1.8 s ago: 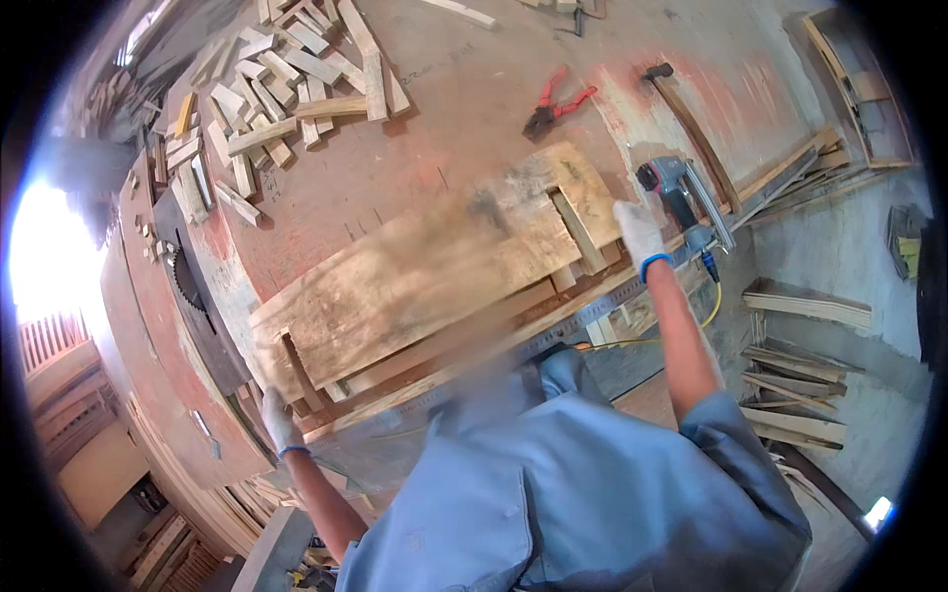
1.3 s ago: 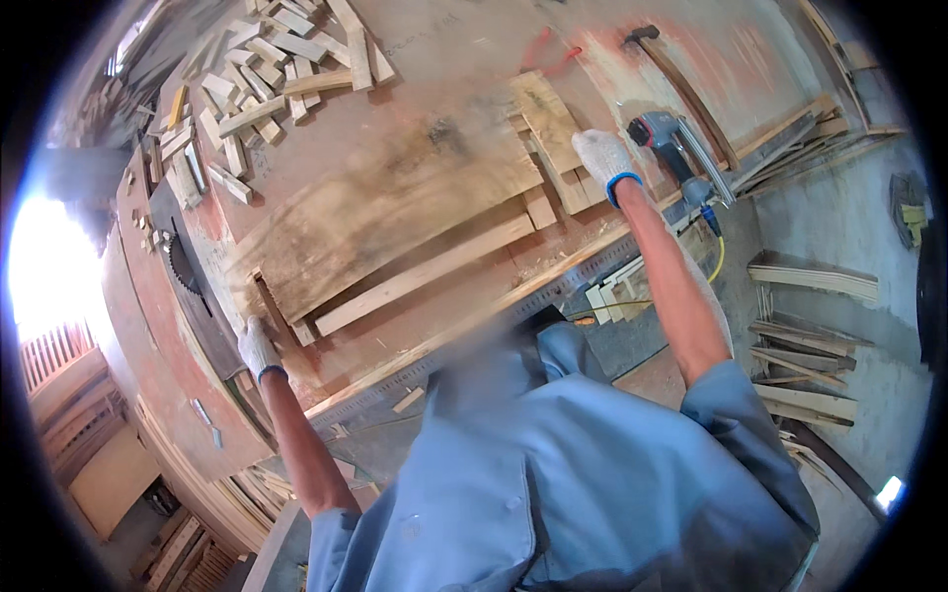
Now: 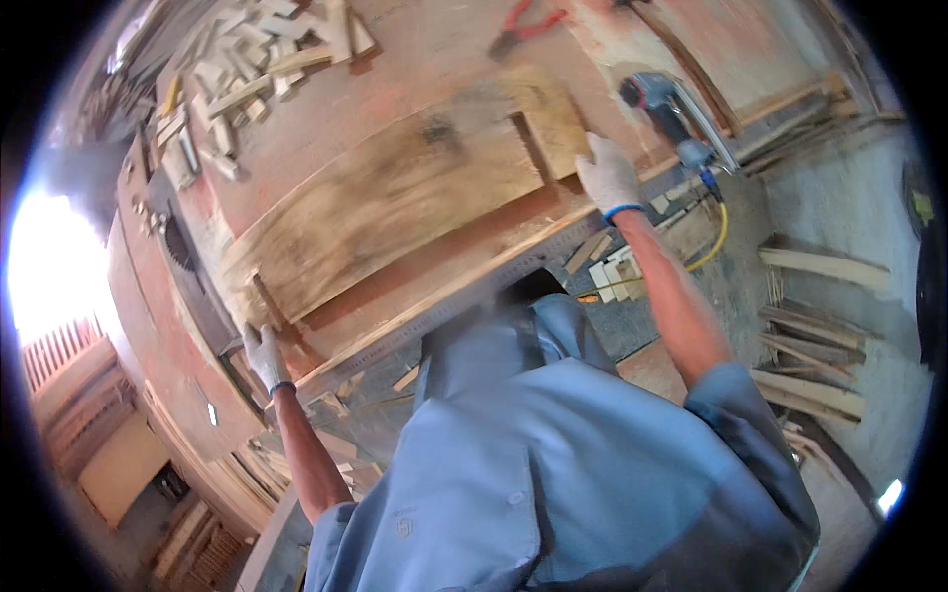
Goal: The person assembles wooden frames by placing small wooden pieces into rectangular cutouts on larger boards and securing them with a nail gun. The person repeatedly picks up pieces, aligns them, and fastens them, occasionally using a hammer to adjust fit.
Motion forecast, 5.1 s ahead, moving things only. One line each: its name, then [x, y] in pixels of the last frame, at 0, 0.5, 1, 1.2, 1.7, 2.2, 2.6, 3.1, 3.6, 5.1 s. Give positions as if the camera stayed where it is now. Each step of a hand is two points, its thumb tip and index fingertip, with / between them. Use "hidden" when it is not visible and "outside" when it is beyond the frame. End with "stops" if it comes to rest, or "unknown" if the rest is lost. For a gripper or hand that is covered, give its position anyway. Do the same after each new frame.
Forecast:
left hand: [267, 325]/[249, 319] [275, 331]/[255, 306] [274, 325]/[255, 296] [272, 322]/[254, 296] [297, 360]/[271, 335] [298, 359]/[268, 337] [294, 320]/[274, 330] [299, 320]/[263, 327] [295, 329]/[260, 332] [474, 109]/[480, 82]
right hand: [585, 157]/[594, 138] [606, 150]/[607, 133] [618, 148]/[619, 132] [620, 149]/[622, 134] [581, 123]/[587, 107] [557, 119]/[577, 109] [549, 134]/[587, 100] [557, 130]/[589, 104] [555, 140]/[586, 109] [664, 140]/[683, 125]

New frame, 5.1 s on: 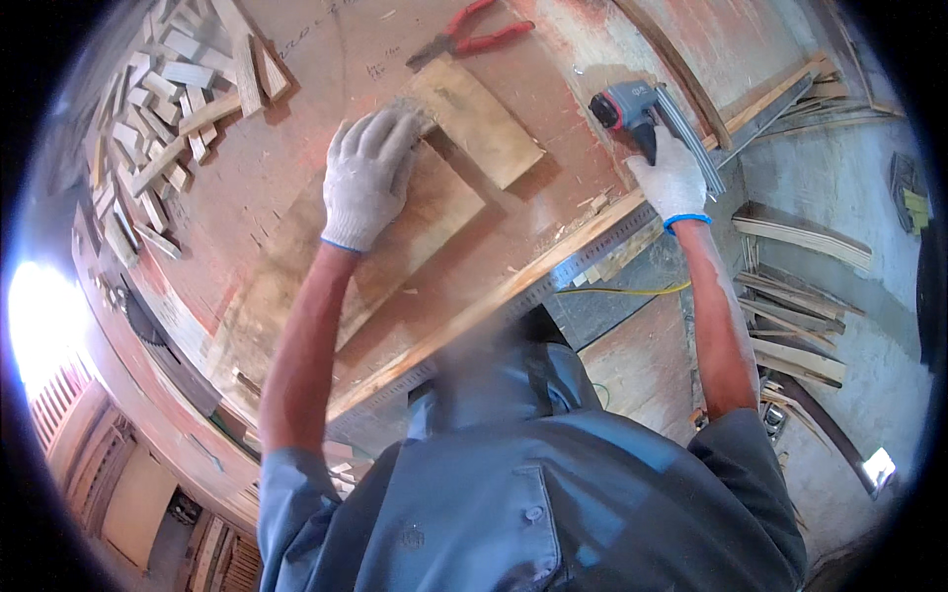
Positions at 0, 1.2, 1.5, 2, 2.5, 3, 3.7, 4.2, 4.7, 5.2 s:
gray and red pneumatic nail gun: [647, 126] [596, 137] [591, 124] [550, 92] [504, 46] [482, 72] [559, 150] [576, 163] [546, 152] [428, 100]
left hand: [405, 151]/[408, 116] [472, 172]/[478, 141] [470, 167]/[467, 132] [438, 143]/[401, 108] [439, 144]/[405, 108] [413, 139]/[386, 103] [414, 136]/[392, 101] [413, 137]/[392, 104] [347, 204]/[317, 185] [348, 204]/[320, 186]
right hand: [634, 151]/[657, 130] [612, 168]/[604, 149] [599, 159]/[597, 141] [555, 118]/[562, 114] [511, 78]/[525, 77] [502, 107]/[519, 109] [575, 183]/[575, 162] [591, 199]/[591, 182] [558, 181]/[564, 171] [449, 125]/[471, 124]

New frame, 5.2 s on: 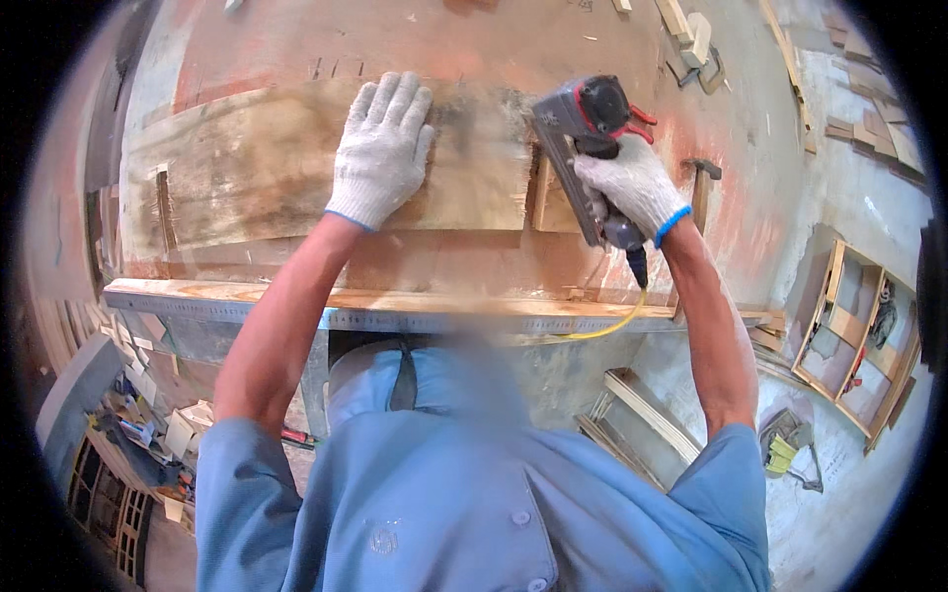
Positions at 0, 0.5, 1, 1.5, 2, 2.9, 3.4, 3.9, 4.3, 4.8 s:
gray and red pneumatic nail gun: [588, 136] [592, 128] [579, 217] [577, 240] [578, 155] [537, 118] [390, 96] [291, 107] [242, 116] [242, 109]
left hand: [427, 125]/[424, 88] [428, 121]/[425, 85] [429, 121]/[427, 85] [426, 123]/[425, 86] [425, 120]/[425, 78] [214, 84]/[210, 60] [216, 86]/[211, 63] [220, 84]/[211, 60] [189, 95]/[184, 67] [186, 196]/[167, 161]
right hand: [577, 164]/[589, 178] [578, 149]/[589, 168] [569, 240]/[577, 250] [568, 276]/[575, 271] [553, 180]/[562, 199] [520, 134]/[528, 149] [374, 127]/[389, 144] [265, 153]/[293, 163] [221, 150]/[249, 154] [228, 142]/[246, 145]

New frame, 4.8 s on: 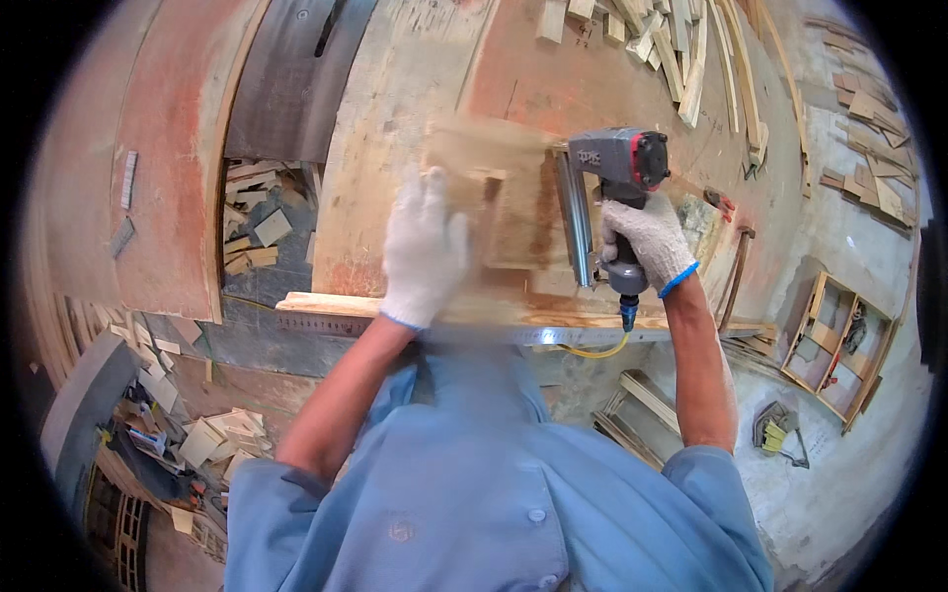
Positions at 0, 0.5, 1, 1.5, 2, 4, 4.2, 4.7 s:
gray and red pneumatic nail gun: [615, 185] [609, 161] [544, 141] [546, 154] [531, 210] [568, 230] [562, 242] [544, 283]
left hand: [454, 217]/[433, 170] [472, 209]/[466, 164] [477, 203]/[471, 161] [460, 249]/[464, 211] [436, 259]/[442, 230] [434, 276]/[439, 245] stops
right hand: [603, 208]/[600, 210] [595, 190]/[595, 193] [537, 171]/[539, 183] [535, 189]/[535, 194] [513, 244]/[520, 240] [558, 254]/[562, 250] [552, 278]/[555, 264] [530, 325]/[544, 302]

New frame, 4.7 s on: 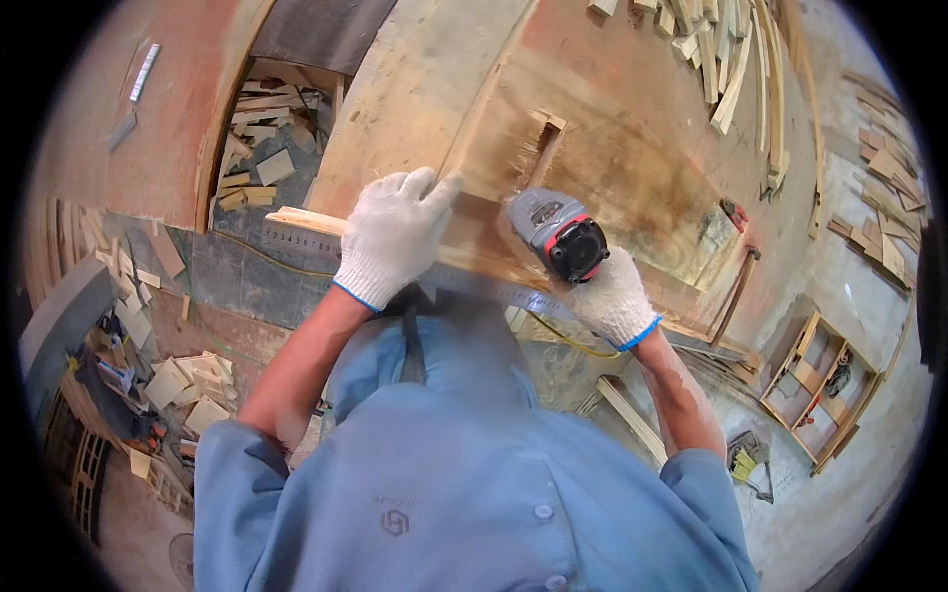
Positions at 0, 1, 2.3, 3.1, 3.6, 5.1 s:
gray and red pneumatic nail gun: [560, 241] [607, 234] [647, 272] [683, 285] [714, 311] [715, 313]
left hand: [442, 213]/[452, 179] [437, 212]/[449, 176] [562, 123]/[569, 88] [536, 112]/[551, 80] [525, 106]/[544, 76] [515, 98]/[526, 68]
right hand: [539, 283]/[556, 263] [582, 261]/[594, 257] [615, 296]/[621, 287] [661, 306]/[662, 300] [689, 327]/[689, 323] [690, 313]/[687, 324]

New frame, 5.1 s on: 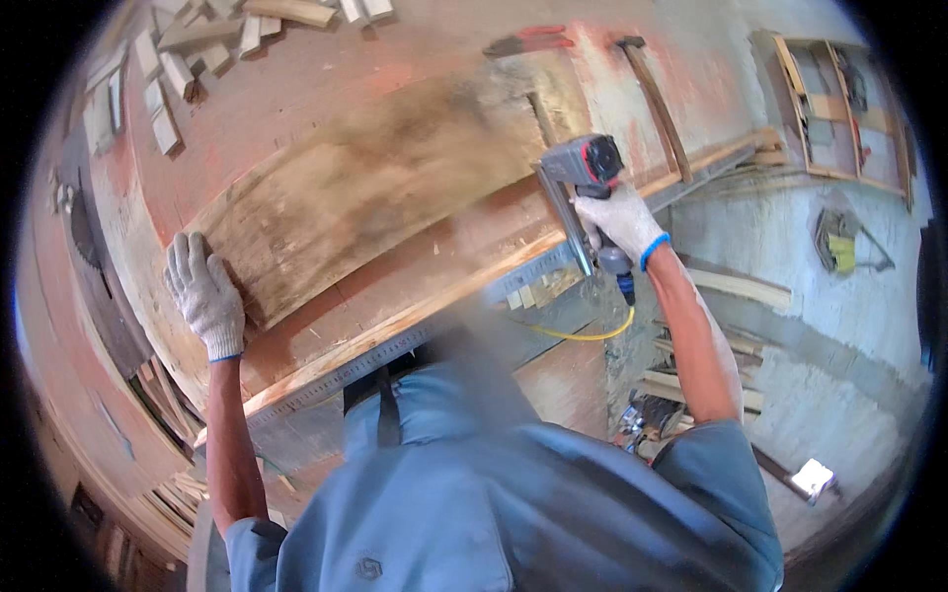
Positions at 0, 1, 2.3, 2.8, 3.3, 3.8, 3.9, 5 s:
plywood board with two slots: [385, 178] [385, 178] [385, 178] [385, 178] [385, 178] [385, 178] [385, 178] [354, 159]
gray and red pneumatic nail gun: [584, 185] [616, 136] [605, 130] stops
wooden-handled hammer: [659, 104] [659, 104] [611, 55] [328, 201] [215, 116] [244, 189] [294, 218] [309, 256]
left hand: [209, 259]/[194, 236] [369, 175]/[357, 146] [224, 299]/[203, 312] [306, 308]/[260, 308] [299, 307]/[258, 305] [292, 314]/[257, 312] [290, 315]/[257, 313] [313, 333]/[308, 335]
right hand: [577, 203]/[587, 216] [606, 161]/[608, 170] [606, 122]/[605, 126] [397, 219]/[407, 210] [293, 232]/[310, 234] [328, 244]/[337, 229] [361, 224]/[371, 210] [373, 252]/[383, 241]

